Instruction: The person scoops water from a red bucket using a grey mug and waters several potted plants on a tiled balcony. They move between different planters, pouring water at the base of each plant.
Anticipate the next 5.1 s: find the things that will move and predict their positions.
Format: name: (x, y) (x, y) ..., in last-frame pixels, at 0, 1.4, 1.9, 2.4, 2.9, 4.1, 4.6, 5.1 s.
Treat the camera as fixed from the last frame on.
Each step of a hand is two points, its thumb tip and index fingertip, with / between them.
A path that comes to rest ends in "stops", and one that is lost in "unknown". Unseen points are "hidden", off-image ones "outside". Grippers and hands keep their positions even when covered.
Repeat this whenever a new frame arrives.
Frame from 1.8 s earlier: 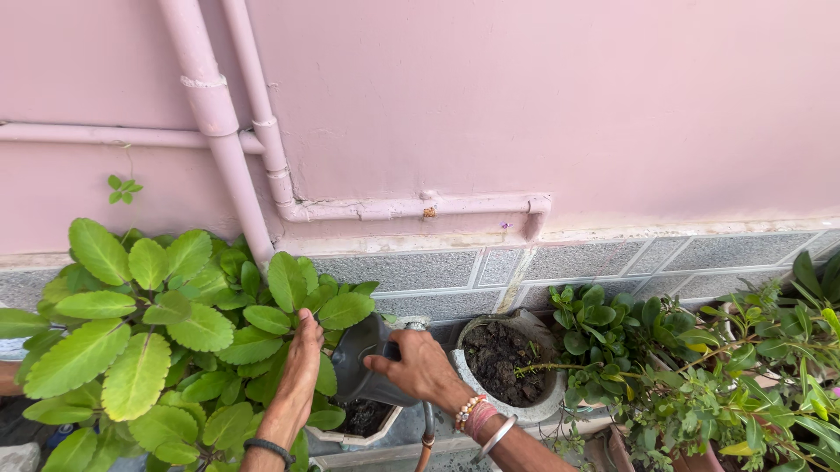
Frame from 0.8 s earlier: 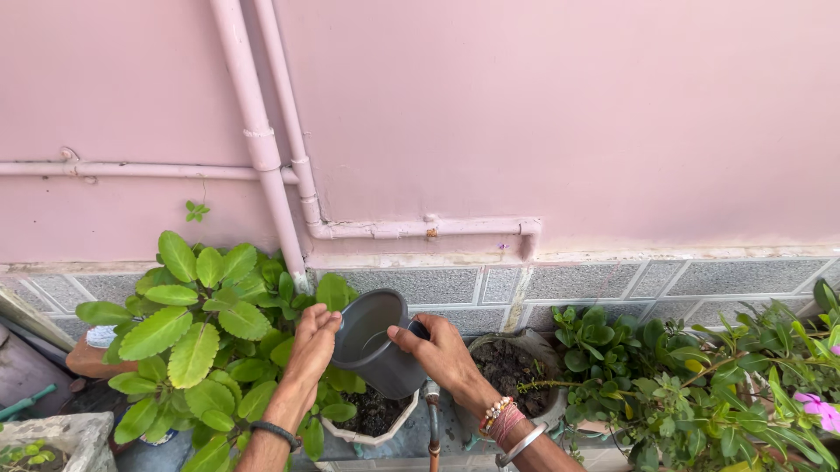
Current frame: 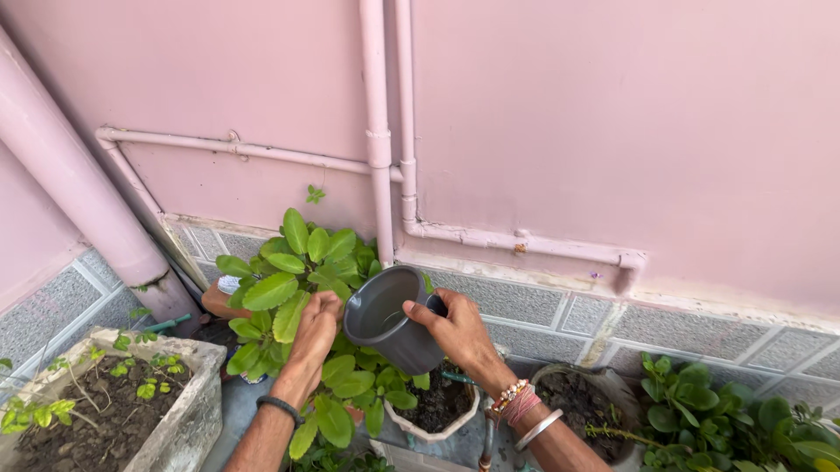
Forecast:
grey plastic mug: (395, 320) (380, 313) (356, 296) stops
left hand: (334, 300)/(339, 296) (345, 331)/(351, 328) (317, 283)/(323, 282) (321, 283)/(329, 284) (324, 283)/(329, 285) (313, 278)/(325, 287) (304, 273)/(311, 276) (300, 275)/(306, 279)
right hand: (408, 304)/(425, 323) (381, 305)/(400, 313) (354, 285)/(378, 297) (351, 282)/(378, 294) (345, 283)/(373, 293) stops

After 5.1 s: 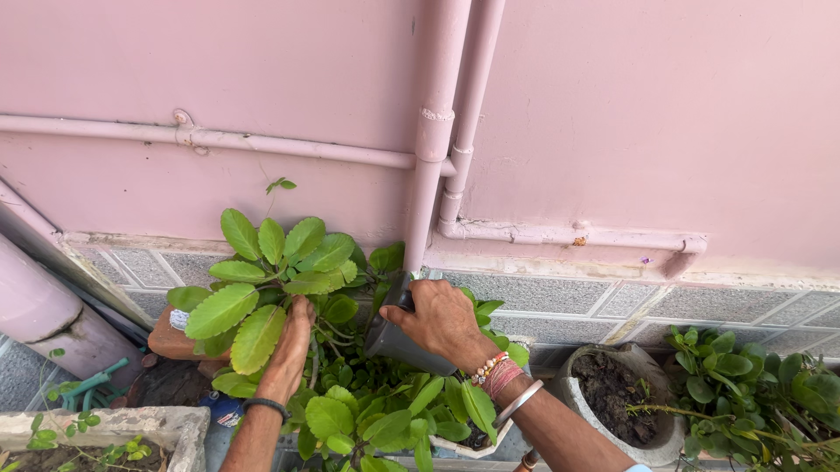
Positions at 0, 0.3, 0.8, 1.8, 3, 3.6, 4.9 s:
grey plastic mug: (402, 330) (400, 332) (400, 330) (388, 331) (383, 332) (385, 330) (391, 321)
left hand: (298, 297)/(298, 295) (302, 297)/(302, 294) (306, 300)/(318, 303) (307, 295)/(317, 298) stops
right hand: (383, 313)/(411, 317) (378, 314)/(415, 317) (376, 315)/(410, 314) (361, 326)/(392, 308) (353, 336)/(384, 322) (351, 339)/(382, 319) (349, 342)/(377, 320)

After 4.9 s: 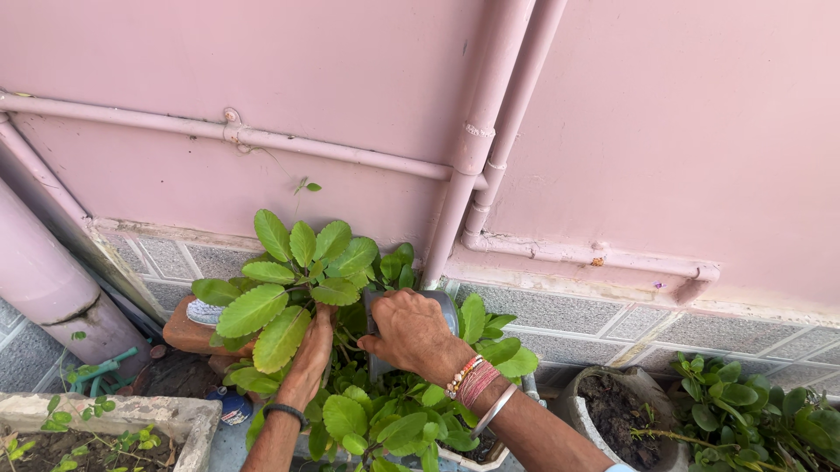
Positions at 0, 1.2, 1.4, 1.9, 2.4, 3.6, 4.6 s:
grey plastic mug: (404, 328) (452, 377) (477, 417) outside outside outside outside
left hand: (320, 303)/(328, 300) (345, 342)/(341, 335) (351, 373)/(340, 351) outside/(300, 464) outside outside outside
right hand: (362, 346)/(391, 327) (460, 364)/(493, 368) (496, 411)/(516, 396) outside outside outside outside

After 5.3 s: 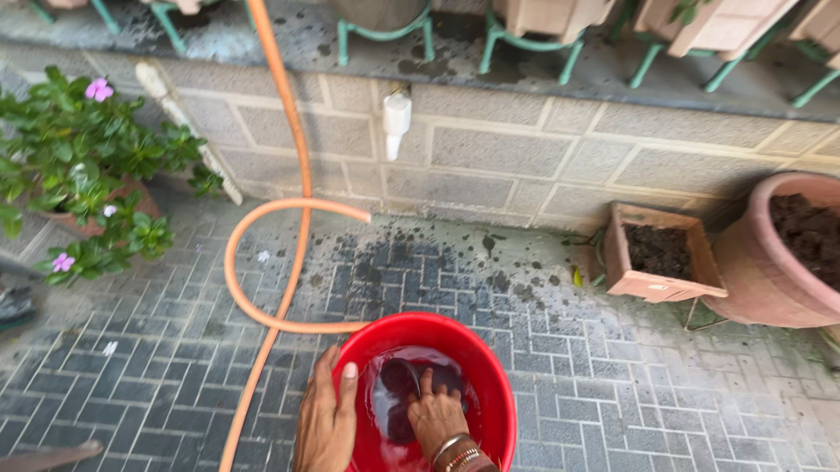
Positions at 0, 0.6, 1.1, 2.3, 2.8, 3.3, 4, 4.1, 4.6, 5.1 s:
grey plastic mug: (420, 391) (396, 384) outside hidden hidden hidden outside outside outside outside
left hand: (346, 368)/(329, 347) (318, 289)/(302, 272) outside unknown
right hand: (411, 402)/(427, 400) (438, 426)/(434, 423) unknown

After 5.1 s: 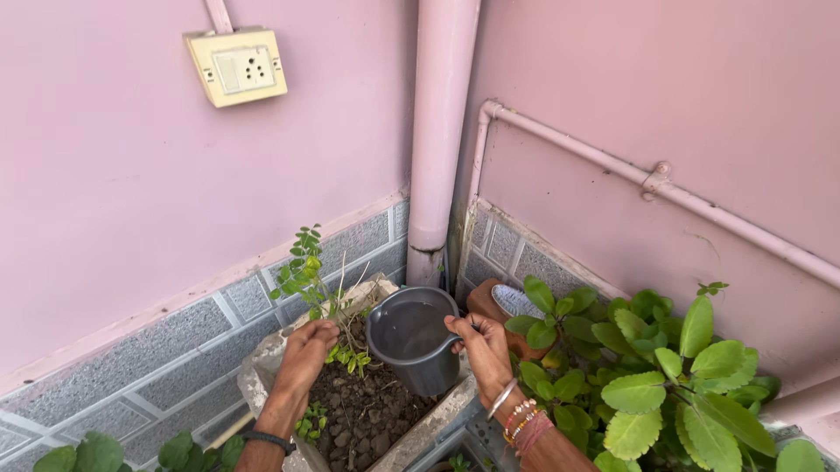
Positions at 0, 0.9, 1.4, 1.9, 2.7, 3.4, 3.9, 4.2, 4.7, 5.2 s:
grey plastic mug: (415, 340) (392, 327) (388, 330) (392, 328) (392, 327) (364, 345) (346, 360) (352, 372) (400, 377) (444, 368)
left hand: (332, 332)/(339, 326) (325, 313)/(320, 315) (326, 313)/(322, 316) (326, 312)/(322, 315) (326, 314)/(321, 316) (305, 320)/(312, 324) (289, 345)/(295, 348) (305, 357)/(315, 361) (349, 360)/(354, 377) (394, 347)/(401, 361)
right hand: (448, 318)/(456, 340) (413, 305)/(422, 323) (407, 307)/(420, 324) (408, 304)/(422, 322) (406, 300)/(419, 317) (377, 319)/(401, 335) (355, 334)/(380, 350) (362, 346)/(388, 357) (409, 353)/(433, 361) (453, 346)/(476, 356)

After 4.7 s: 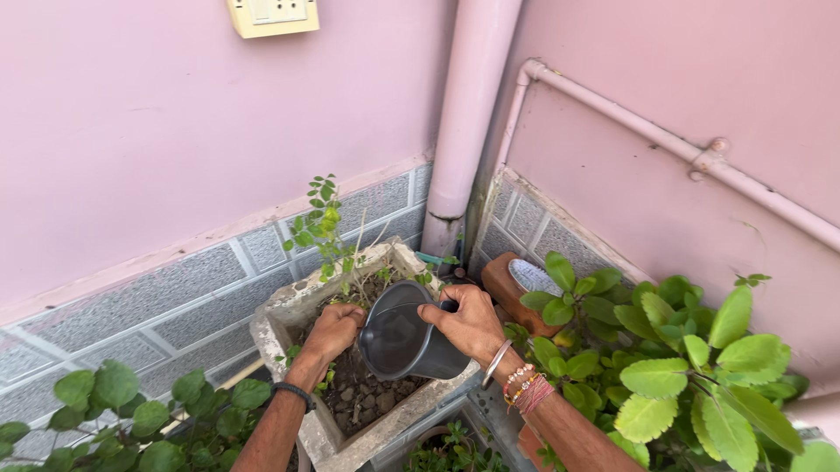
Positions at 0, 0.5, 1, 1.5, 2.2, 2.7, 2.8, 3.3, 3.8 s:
grey plastic mug: (411, 333) (456, 328) (471, 315) (466, 294) (425, 319) (350, 367) (340, 365) (324, 344) (320, 332)
left hand: (360, 314)/(363, 331) (405, 305)/(411, 320) (419, 288)/(425, 296) (410, 274)/(414, 277) (425, 330)/(378, 274) (354, 387)/(317, 377) (343, 384)/(306, 374) (325, 352)/(305, 334) (325, 328)/(313, 301)
right hand: (422, 310)/(446, 321) (467, 307)/(490, 320) (481, 294)/(500, 313) (482, 274)/(497, 294) (457, 297)/(470, 318) (372, 370)/(393, 355) (349, 380)/(383, 338) (334, 358)/(351, 351) (331, 337)/(345, 337)

